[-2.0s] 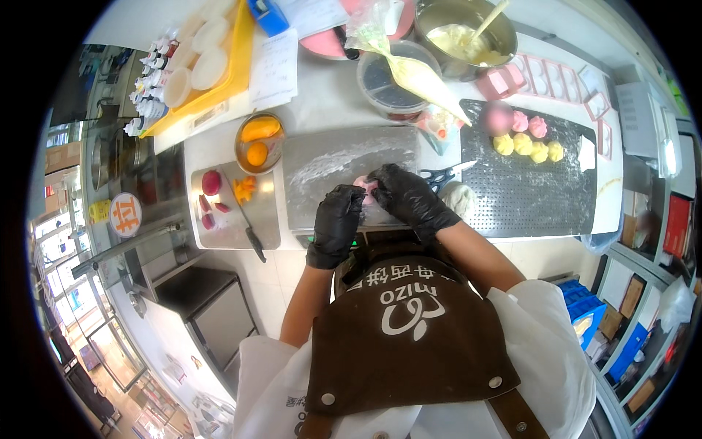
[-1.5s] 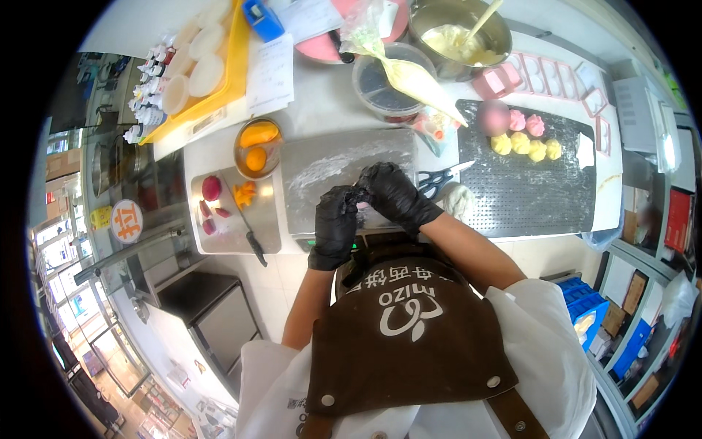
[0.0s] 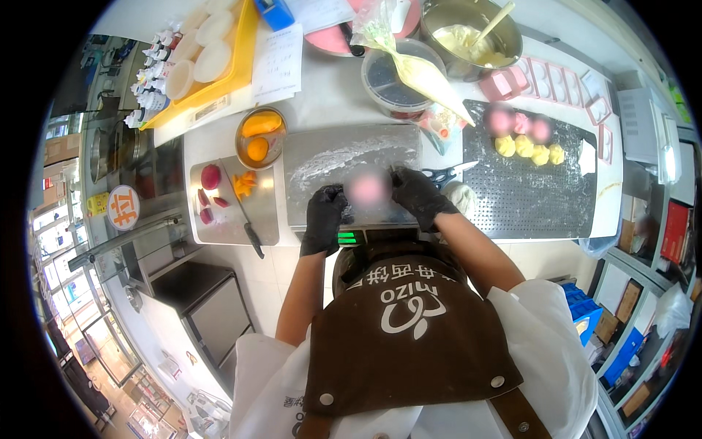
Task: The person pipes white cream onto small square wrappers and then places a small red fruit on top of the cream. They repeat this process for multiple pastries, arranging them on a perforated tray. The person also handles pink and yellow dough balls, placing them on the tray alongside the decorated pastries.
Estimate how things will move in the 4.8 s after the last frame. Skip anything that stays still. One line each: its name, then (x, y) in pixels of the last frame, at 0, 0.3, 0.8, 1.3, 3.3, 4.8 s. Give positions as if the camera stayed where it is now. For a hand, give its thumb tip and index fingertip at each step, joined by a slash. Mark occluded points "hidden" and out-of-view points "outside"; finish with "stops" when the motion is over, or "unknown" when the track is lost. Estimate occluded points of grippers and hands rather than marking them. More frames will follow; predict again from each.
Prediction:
left hand: (346, 194)/(348, 188) (346, 196)/(347, 189) (341, 200)/(344, 191) (346, 195)/(350, 191) (368, 198)/(370, 192) (358, 196)/(363, 187)
right hand: (383, 186)/(390, 181) (386, 193)/(389, 186) (393, 185)/(392, 182) (388, 187)/(389, 189) (372, 184)/(372, 196) (366, 197)/(361, 189)

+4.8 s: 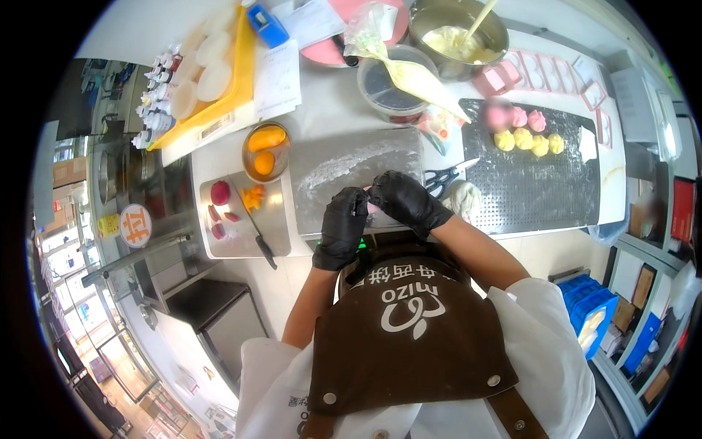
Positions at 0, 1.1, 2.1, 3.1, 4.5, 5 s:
pink filled dough ball: (372, 204) (571, 139) (554, 124) stops
stack of white square wrappers: (587, 144) (587, 144) (579, 150) (524, 197) (579, 182) (579, 182)
white square wrapper: hidden hidden hidden hidden (521, 204) (507, 203)
left hand: (365, 201)/(369, 191) (467, 205)/(463, 197) (462, 200)/(460, 202) (495, 187)/(507, 189) (521, 192)/(512, 183) (502, 190)/(491, 185)
right hand: (373, 202)/(368, 195) (572, 144)/(573, 140) (573, 146)/(573, 130) (526, 194)/(518, 185) (540, 184)/(531, 180) (526, 181)/(520, 179)

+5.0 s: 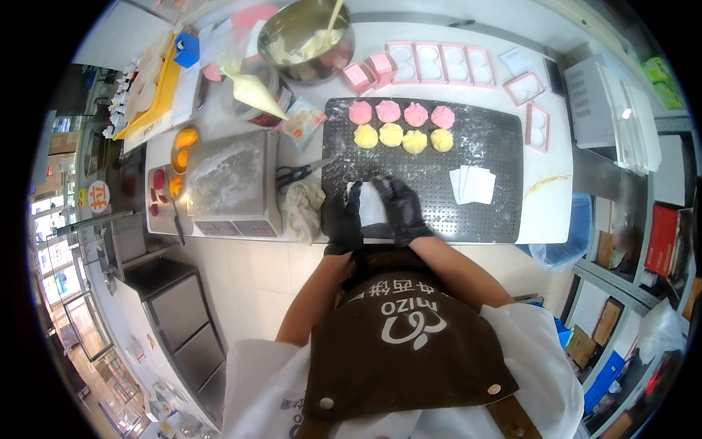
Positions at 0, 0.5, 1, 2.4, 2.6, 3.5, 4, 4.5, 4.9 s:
white square wrapper: hidden hidden hidden hidden hidden (407, 213) (412, 221) (438, 210) (426, 207)
left hand: (353, 189)/(348, 184) (354, 201)/(350, 187) (362, 196)/(366, 194) (336, 197)/(333, 190) (353, 203)/(349, 195) (401, 201)/(402, 193) (406, 201)/(409, 203) (402, 194)/(399, 196) (388, 195)/(384, 188)
right hand: (385, 180)/(380, 178) (379, 185)/(370, 180) (384, 181)/(375, 176) (476, 185)/(482, 165) (479, 183)/(486, 166) (415, 198)/(419, 191) (428, 200)/(414, 199) (460, 188)/(453, 185) (445, 183)/(438, 176)

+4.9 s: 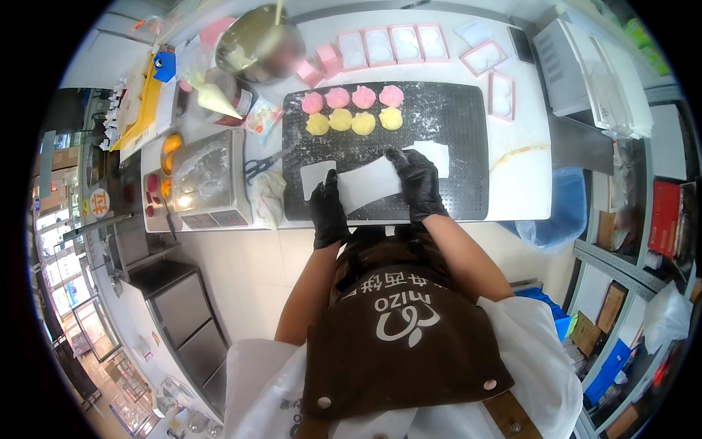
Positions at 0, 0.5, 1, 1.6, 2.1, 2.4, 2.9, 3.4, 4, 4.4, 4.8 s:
white square wrapper: (369, 183) (359, 206) (344, 186) (355, 179) stops
white square wrapper: hidden hidden hidden hidden hidden hidden hidden hidden (419, 166) (422, 167) (425, 186)
left hand: (338, 176)/(337, 171) (355, 204)/(359, 194) (339, 183)/(336, 169) (344, 171)/(338, 166) (335, 175)/(332, 172) (393, 193)/(374, 167) (393, 177)/(375, 156) (443, 164)/(443, 153) (407, 156)/(403, 150) (407, 159)/(404, 155) (417, 174)/(418, 170)
right hand: (389, 159)/(384, 153) (347, 185)/(346, 177) (357, 164)/(352, 164) (372, 164)/(374, 165) (440, 156)/(449, 152) (437, 150)/(443, 140) (432, 149)/(435, 147) (446, 140)/(443, 138) (419, 135)/(417, 146) (437, 136)/(426, 140) (420, 155)/(417, 158)

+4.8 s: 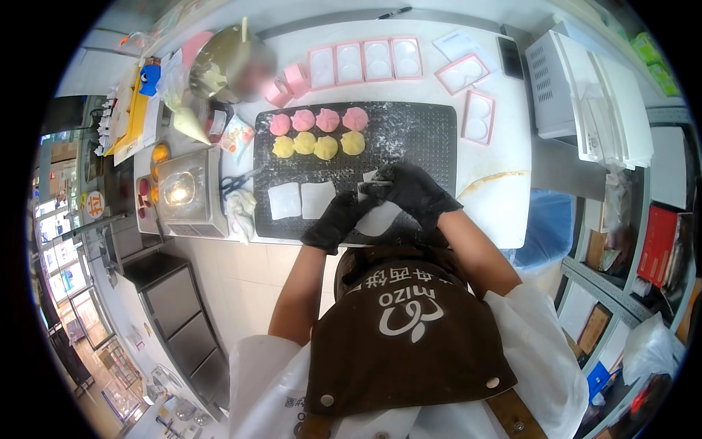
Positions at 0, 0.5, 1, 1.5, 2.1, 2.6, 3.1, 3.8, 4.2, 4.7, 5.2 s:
white square wrapper: (376, 217) (362, 199) (361, 193) (356, 219) (358, 207) (352, 208) stops
white square wrapper: hidden (390, 174) (383, 182) (377, 188) (404, 188) (387, 207) (432, 163) (411, 147) (414, 159) (417, 163) (408, 173)
left hand: (372, 203)/(375, 197) (344, 191)/(349, 188) (337, 187)/(340, 180) (364, 214)/(359, 211) (338, 197)/(333, 194) (353, 188)/(370, 183) (425, 145)/(425, 147) (385, 148)/(384, 130) (394, 153)/(376, 124) (415, 154)/(417, 147) (396, 160)/(397, 154)
right hand: (370, 187)/(371, 187) (379, 174)/(366, 183) (372, 170)/(375, 175) (383, 174)/(385, 169) (404, 182)/(404, 171) (390, 191)/(389, 178) (449, 148)/(437, 152) (422, 135)/(418, 123) (409, 139)/(417, 134) (425, 135)/(425, 122) (415, 156)/(409, 146)

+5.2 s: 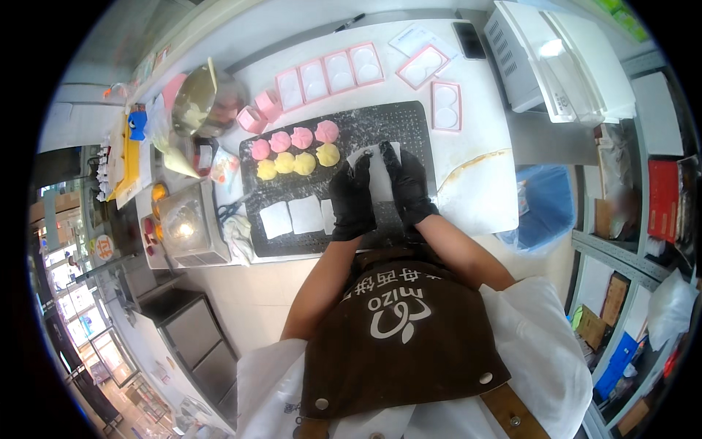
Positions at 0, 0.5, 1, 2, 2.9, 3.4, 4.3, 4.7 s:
white square wrapper: (380, 172) (388, 206) (388, 207) (388, 207) (388, 207) hidden hidden hidden
piping bag of cream: (174, 159) (174, 159) (174, 159) (165, 167) (501, 257) (305, 217) (283, 216) (298, 207)
left hand: (366, 162)/(367, 156) (374, 195)/(375, 194) (287, 227)/(301, 225) (178, 155)/(173, 146) (260, 257)/(262, 258) (253, 234)/(253, 234) (253, 233)/(250, 226) (253, 232)/(250, 226)
right hand: (386, 155)/(379, 146) (399, 195)/(400, 188) (427, 168)/(427, 171) (234, 242)/(239, 233) (406, 267)/(449, 208) (279, 212)/(290, 193) (255, 198)/(264, 197) (268, 192)/(281, 177)

